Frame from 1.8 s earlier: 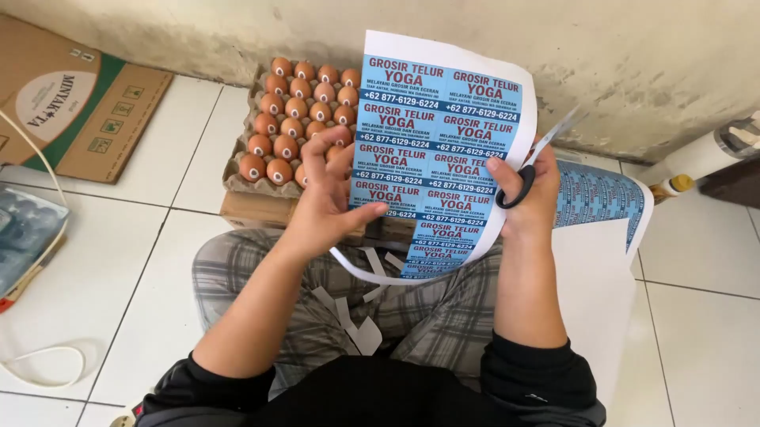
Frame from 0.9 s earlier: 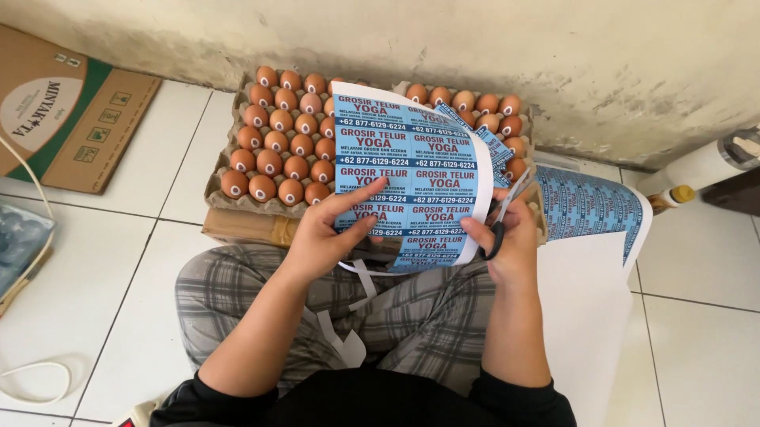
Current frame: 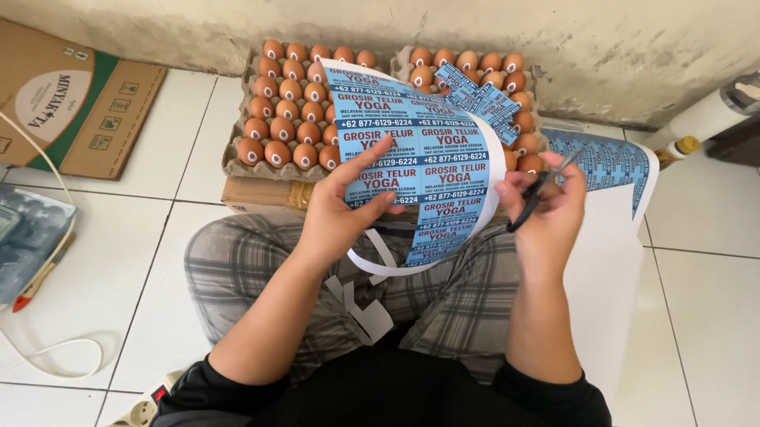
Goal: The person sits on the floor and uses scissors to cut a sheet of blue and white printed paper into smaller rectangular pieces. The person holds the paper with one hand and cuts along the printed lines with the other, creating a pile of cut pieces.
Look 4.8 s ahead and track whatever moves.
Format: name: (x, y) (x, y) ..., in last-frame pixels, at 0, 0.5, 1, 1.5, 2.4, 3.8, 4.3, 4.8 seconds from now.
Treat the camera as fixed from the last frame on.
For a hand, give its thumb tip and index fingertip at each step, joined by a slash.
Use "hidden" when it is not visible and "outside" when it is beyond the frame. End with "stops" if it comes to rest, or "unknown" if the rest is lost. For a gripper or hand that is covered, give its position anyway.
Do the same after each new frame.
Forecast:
blue and white printed label sheet: (416, 160) (431, 171) (403, 133) (426, 130) (433, 136) (435, 126) stops
black-handled scissors: (537, 190) (535, 220) (535, 217) (436, 247) (436, 230) (436, 225) stops
left hand: (392, 195)/(386, 138) (404, 211)/(397, 153) (388, 183)/(375, 128) (402, 177)/(392, 133) (404, 177)/(395, 132) (409, 177)/(404, 127) (411, 180)/(406, 130) (412, 183)/(405, 132)
right hand: (494, 183)/(545, 154) (495, 219)/(525, 196) (494, 211)/(547, 194) (426, 258)/(418, 235) (418, 238)/(421, 213) (415, 228)/(428, 209) stops

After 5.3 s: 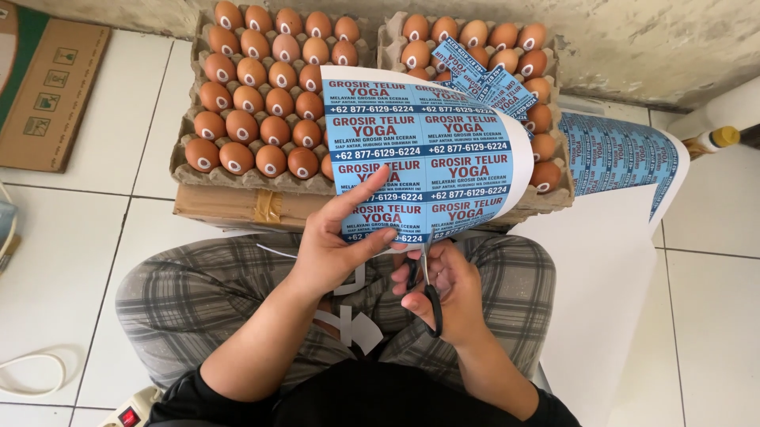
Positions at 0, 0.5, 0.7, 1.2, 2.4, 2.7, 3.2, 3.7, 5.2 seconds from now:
blue and white printed label sheet: (426, 154) (426, 156) (427, 156) (427, 154) (427, 159) (426, 162) (424, 171) stops
black-handled scissors: (426, 283) (426, 286) (426, 285) (425, 284) (424, 279) (424, 279) (424, 280) (423, 279) (422, 260)
left hand: (390, 232)/(380, 168) (389, 235)/(378, 171) (391, 234)/(380, 171) (391, 234)/(381, 171) (391, 239)/(383, 179) (392, 241)/(385, 183) (391, 242)/(385, 185) (394, 243)/(387, 183) (389, 234)/(373, 165)
right hand: (398, 300)/(413, 255) (399, 300)/(413, 262) (400, 297)/(413, 260) (399, 292)/(413, 258) (398, 292)/(415, 270) (397, 292)/(416, 269) (394, 301)/(414, 268) (395, 296)/(415, 265) (398, 270)/(416, 250)

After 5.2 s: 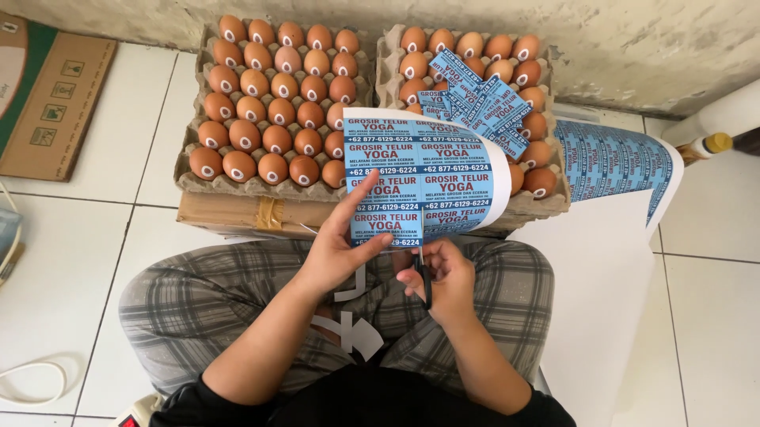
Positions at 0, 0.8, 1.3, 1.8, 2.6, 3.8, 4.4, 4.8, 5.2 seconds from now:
blue and white printed label sheet: (424, 174) (418, 153) (421, 149) (421, 149) (424, 159) (430, 165) (426, 162) (385, 148) (402, 158)
black-handled scissors: (422, 263) (423, 245) (425, 244) (425, 246) (425, 245) (428, 245) (426, 244) (434, 260) (482, 240)
left hand: (389, 238)/(372, 171) (399, 209)/(392, 158) (401, 213)/(395, 164) (401, 213)/(395, 163) (402, 222)/(397, 173) (402, 231)/(400, 184) (402, 231)/(399, 185) (380, 207)/(367, 155) (370, 230)/(364, 173)
right hand: (398, 274)/(416, 254) (400, 257)/(412, 235) (402, 256)/(417, 235) (400, 257)/(415, 240) (399, 255)/(415, 236) (401, 253)/(418, 234) (401, 252)/(416, 237) (409, 283)/(427, 234) (436, 245)/(486, 195)

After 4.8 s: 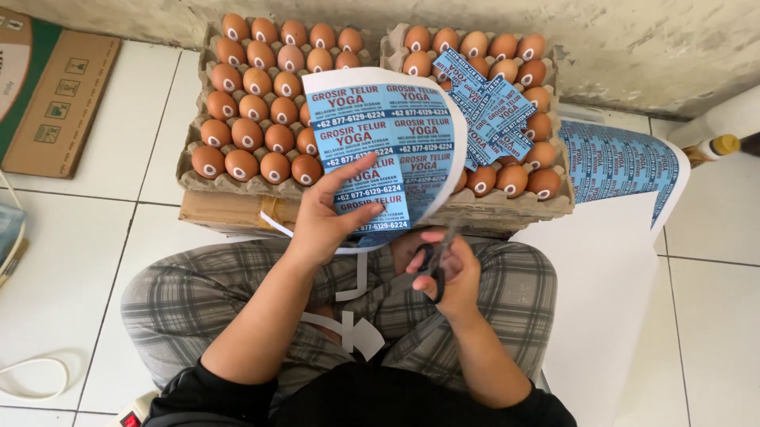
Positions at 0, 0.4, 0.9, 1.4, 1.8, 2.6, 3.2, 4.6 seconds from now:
blue and white printed label sheet: (386, 148) (403, 159) (420, 163) (484, 224) (458, 272) (414, 164) (399, 145) (402, 143)
black-handled scissors: (435, 261) (483, 242) (577, 186) (636, 132) (546, 122) (479, 90) (478, 217) (406, 260)
left hand: (381, 207)/(368, 155) (371, 230)/(364, 173) (359, 242)/(346, 188) (295, 204)/(286, 143) (349, 240)/(395, 189) (355, 190)/(339, 161) (354, 179)/(340, 153) (347, 196)/(321, 148)
right hand: (410, 285)/(428, 235) (437, 246)/(488, 196) (523, 192)/(540, 148) (589, 187)/(579, 153) (512, 175)/(495, 130) (464, 109)/(472, 69) (473, 213)/(460, 201) (384, 271)/(397, 248)

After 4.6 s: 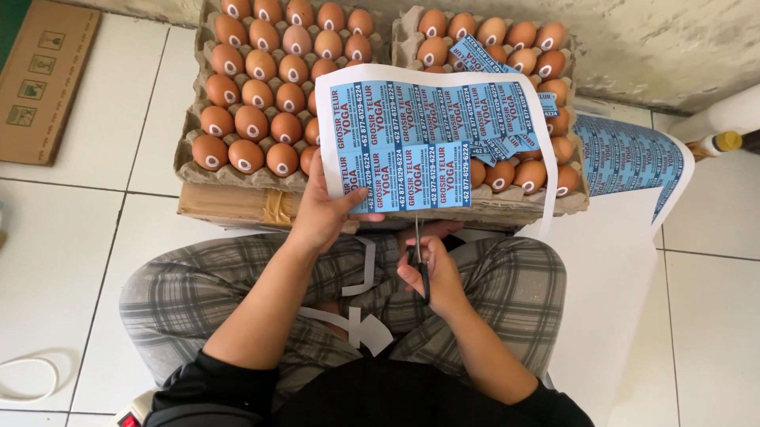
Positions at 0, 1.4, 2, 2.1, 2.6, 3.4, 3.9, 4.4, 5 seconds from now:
black-handled scissors: (419, 257) (417, 247) (417, 246) (417, 246) (415, 245) (414, 242) (413, 243) (415, 240) (415, 235)
right hand: (398, 269)/(409, 244) (397, 253)/(406, 233) (397, 252)/(406, 234) (396, 251)/(406, 233) (395, 250)/(406, 235) (394, 249)/(405, 238) (393, 250)/(404, 237) (394, 246)/(405, 235) (396, 243)/(408, 230)

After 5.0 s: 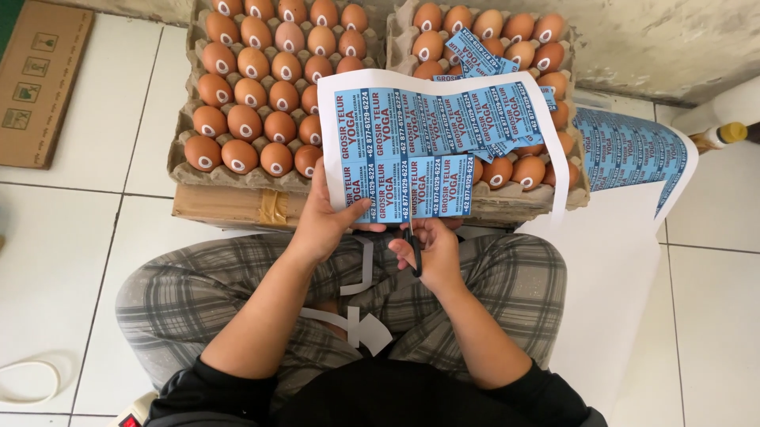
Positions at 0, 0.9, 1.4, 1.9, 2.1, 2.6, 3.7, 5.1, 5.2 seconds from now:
blue and white printed label sheet: (422, 140) (423, 141) (422, 141) (422, 141) (423, 141) (424, 141) (425, 142) (410, 124) (402, 117)
black-handled scissors: (411, 234) (411, 229) (412, 227) (412, 226) (413, 226) (414, 224) (415, 223) (427, 245) (437, 242)
left hand: (365, 202)/(334, 146) (367, 204)/(337, 149) (367, 205)/(338, 150) (368, 207)/(339, 151) (368, 206)/(339, 151) (368, 207)/(339, 152) (370, 209)/(342, 154) (355, 195)/(320, 142) (347, 186)/(308, 134)
right hand: (392, 242)/(405, 228) (390, 239)/(407, 225) (393, 238)/(411, 223) (393, 236)/(411, 222) (393, 233)/(411, 224) (392, 231)/(412, 220) (394, 227)/(414, 221) (404, 260)/(412, 235) (412, 255)/(423, 234)

